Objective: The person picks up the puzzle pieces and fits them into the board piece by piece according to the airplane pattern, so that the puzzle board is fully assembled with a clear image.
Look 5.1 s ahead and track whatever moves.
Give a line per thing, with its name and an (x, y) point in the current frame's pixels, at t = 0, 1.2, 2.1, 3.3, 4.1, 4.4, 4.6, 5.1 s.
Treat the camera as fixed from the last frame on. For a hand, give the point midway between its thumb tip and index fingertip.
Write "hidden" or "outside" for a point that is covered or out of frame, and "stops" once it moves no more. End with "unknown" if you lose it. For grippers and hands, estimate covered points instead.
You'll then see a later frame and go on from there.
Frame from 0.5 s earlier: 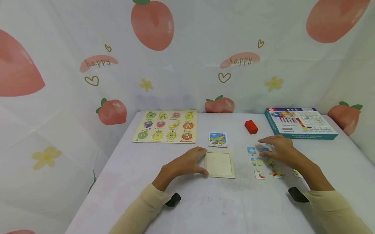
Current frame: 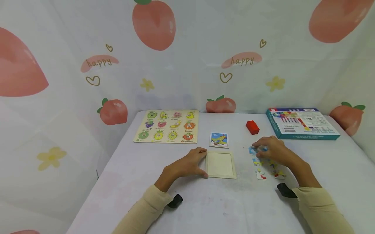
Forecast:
blue sky corner puzzle piece with cloud: (253, 150) (253, 150) (224, 153) (211, 156) stops
right hand: (253, 153) (254, 153) (226, 156) (212, 158) (212, 157) (218, 154) (227, 152) (247, 148)

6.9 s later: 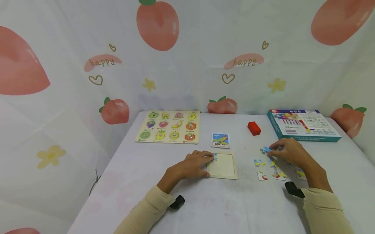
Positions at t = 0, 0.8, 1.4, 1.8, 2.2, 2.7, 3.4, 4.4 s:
blue sky edge puzzle piece: (266, 150) (241, 153) (223, 155) (220, 157) (219, 157) (220, 157) stops
right hand: (268, 153) (241, 155) (225, 158) (221, 159) (220, 160) (220, 159) (221, 159) (258, 155)

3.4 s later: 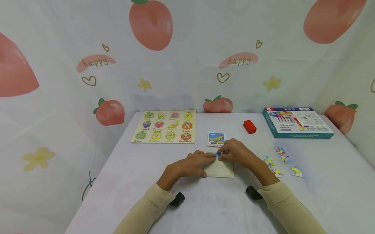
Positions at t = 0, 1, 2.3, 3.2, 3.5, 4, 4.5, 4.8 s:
puzzle piece with red airplane tail: (280, 151) hidden (280, 150) (280, 150) (278, 151) (260, 152) (241, 152) (232, 154)
right hand: (217, 158) (254, 153) (282, 152) (281, 153) (278, 152) (261, 154) (242, 154) (232, 155)

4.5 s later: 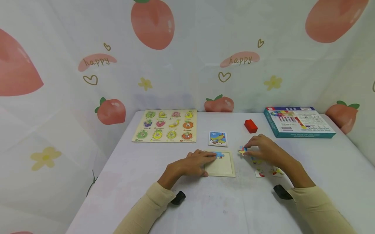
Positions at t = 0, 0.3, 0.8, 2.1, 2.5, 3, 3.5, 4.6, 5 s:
puzzle piece with red airplane tail: (243, 151) (233, 153) (226, 155) stops
right hand: (243, 153) (234, 155) (227, 157) (226, 159) (225, 159) (225, 158) (247, 159) (256, 165) (253, 163)

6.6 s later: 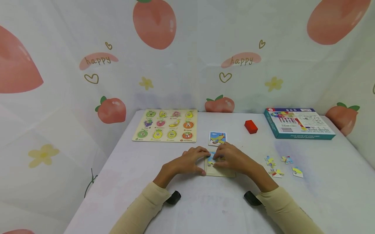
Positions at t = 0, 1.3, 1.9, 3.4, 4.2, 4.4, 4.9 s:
right hand: (212, 165) (211, 166) (211, 165) (242, 158) (272, 164) stops

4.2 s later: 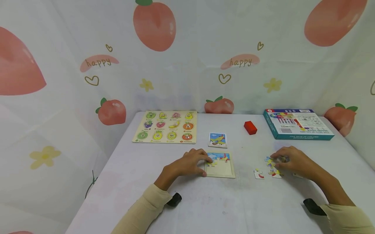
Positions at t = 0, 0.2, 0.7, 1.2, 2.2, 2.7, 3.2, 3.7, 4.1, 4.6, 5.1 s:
puzzle piece with yellow airplane body: (270, 162) (270, 163) (271, 162) (270, 161) (238, 160) (224, 162) (219, 163) stops
right hand: (271, 164) (271, 165) (271, 165) (271, 165) (238, 163) (225, 165) (220, 165) (218, 165) (217, 166) (217, 166) (220, 164)

